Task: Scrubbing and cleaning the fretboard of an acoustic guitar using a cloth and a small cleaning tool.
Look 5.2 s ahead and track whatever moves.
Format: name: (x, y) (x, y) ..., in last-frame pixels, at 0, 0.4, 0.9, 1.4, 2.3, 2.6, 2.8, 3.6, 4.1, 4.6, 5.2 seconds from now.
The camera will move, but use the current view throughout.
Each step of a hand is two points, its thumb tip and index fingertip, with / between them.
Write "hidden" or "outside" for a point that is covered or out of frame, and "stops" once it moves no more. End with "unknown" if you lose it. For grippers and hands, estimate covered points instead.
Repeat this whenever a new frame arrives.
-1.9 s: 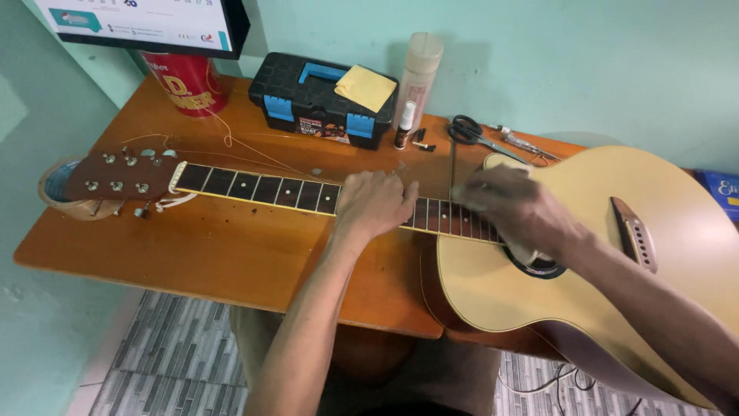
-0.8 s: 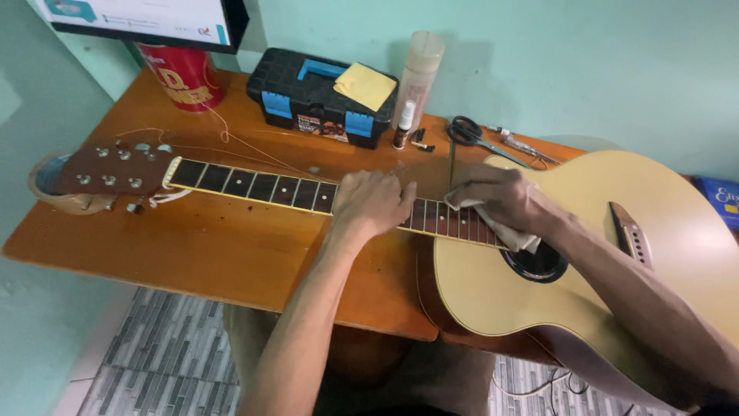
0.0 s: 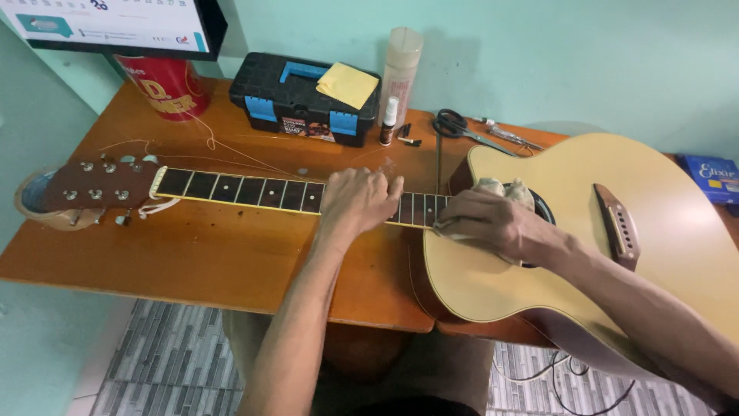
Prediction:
off-white cleaning cloth: (506, 193) (505, 209) (503, 215) (501, 219) (503, 215) (502, 219) (505, 205) (501, 211) (503, 192) (497, 211) (510, 167)
left hand: (402, 186)/(373, 203) (403, 186)/(375, 208) (405, 188)/(376, 206) (405, 188)/(375, 208) (403, 186)/(375, 205) (402, 185)/(375, 204) (403, 186)/(374, 204) (403, 184)/(378, 206) (405, 183)/(377, 206) (406, 181)/(377, 211) (415, 214)/(402, 188)
right hand: (453, 233)/(442, 235) (458, 208)/(451, 214) (445, 204)/(448, 210) (449, 199)/(442, 206) (451, 223)/(439, 222) (452, 210)/(447, 215) (464, 238)/(446, 227) (459, 205)/(452, 199) (479, 238)/(441, 224) (473, 207)/(442, 203) (481, 217)/(445, 207)

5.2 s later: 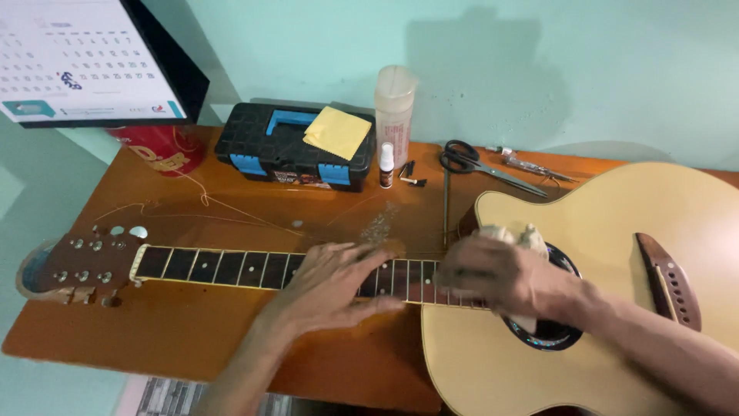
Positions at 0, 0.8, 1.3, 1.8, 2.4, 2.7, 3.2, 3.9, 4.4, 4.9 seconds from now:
off-white cleaning cloth: (516, 243) (518, 245) (517, 243) (510, 243) (497, 262) (489, 258) (488, 258) (487, 262) (483, 264) (491, 264)
left hand: (403, 303)/(394, 259) (380, 311)/(390, 256) (365, 308)/(378, 255) (366, 306)/(374, 257) (365, 305)/(371, 259) (362, 307)/(371, 256) (363, 310)/(372, 257) (360, 309)/(372, 253) (361, 312)/(371, 262) (360, 313)/(367, 264)
right hand: (480, 310)/(441, 286) (484, 297)/(447, 272) (490, 295)/(450, 269) (459, 295)/(445, 279) (452, 273)/(428, 263) (453, 336)/(429, 315) (459, 335)/(431, 310) (441, 317)/(427, 308) (444, 334)/(426, 308) (445, 312)/(427, 305)

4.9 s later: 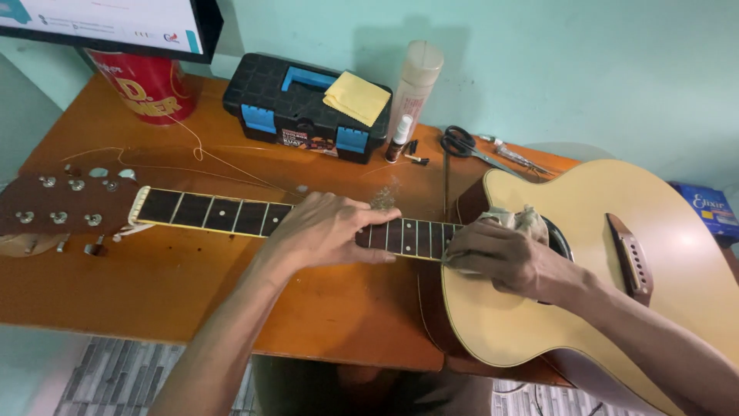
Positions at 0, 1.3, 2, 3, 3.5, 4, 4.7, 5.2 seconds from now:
off-white cleaning cloth: (517, 225) (520, 225) (520, 217) (525, 227) (525, 231) (519, 241) (523, 223) (529, 258)
right hand: (474, 268)/(450, 265) (456, 264)/(453, 268) (469, 224)/(452, 228) (459, 273)/(451, 270) (478, 297)/(451, 271) (475, 219)/(454, 214) (453, 214)/(433, 219) (479, 310)/(459, 312)

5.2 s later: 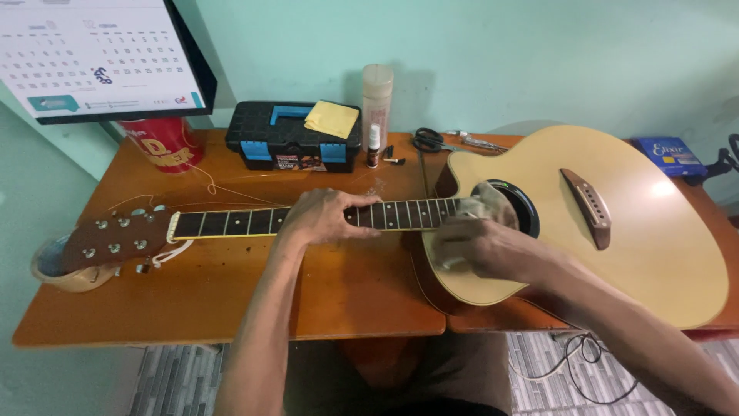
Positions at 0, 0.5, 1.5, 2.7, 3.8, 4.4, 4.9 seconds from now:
off-white cleaning cloth: (483, 209) (516, 230) (485, 218) (478, 220) (467, 216) (473, 224) (472, 217)
left hand: (381, 242)/(376, 203) (380, 238)/(376, 201) (379, 241)/(376, 203) (380, 239)/(377, 200) (379, 243)/(369, 204) (337, 246)/(320, 228) (336, 245)/(322, 231)
right hand: (454, 260)/(438, 265) (503, 225)/(483, 225) (427, 215)/(418, 218) (426, 190)/(412, 196) (409, 206)/(398, 212) (425, 223)/(408, 235) (419, 238)/(409, 242)

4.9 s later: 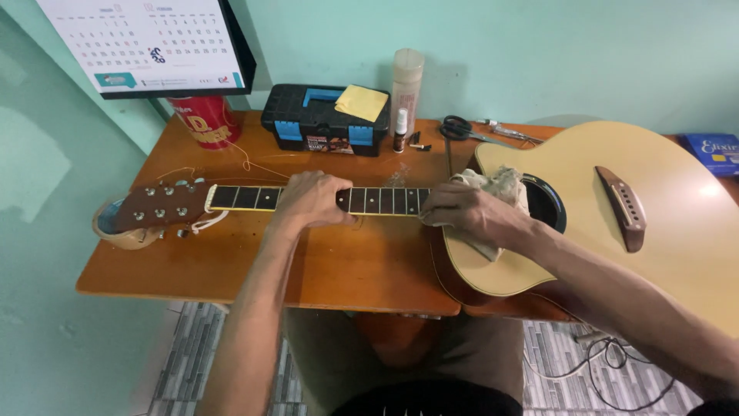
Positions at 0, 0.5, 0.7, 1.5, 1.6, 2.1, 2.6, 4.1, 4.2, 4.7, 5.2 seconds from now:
right hand: (438, 220)/(427, 224) (443, 209)/(429, 219) (443, 207)/(426, 213) (443, 188)/(424, 193) (442, 191)/(424, 196) (441, 189)/(425, 195) (436, 213)/(431, 216) (437, 187)/(426, 194) (440, 200)/(430, 207) (438, 188)/(426, 201) (439, 190)/(425, 200)

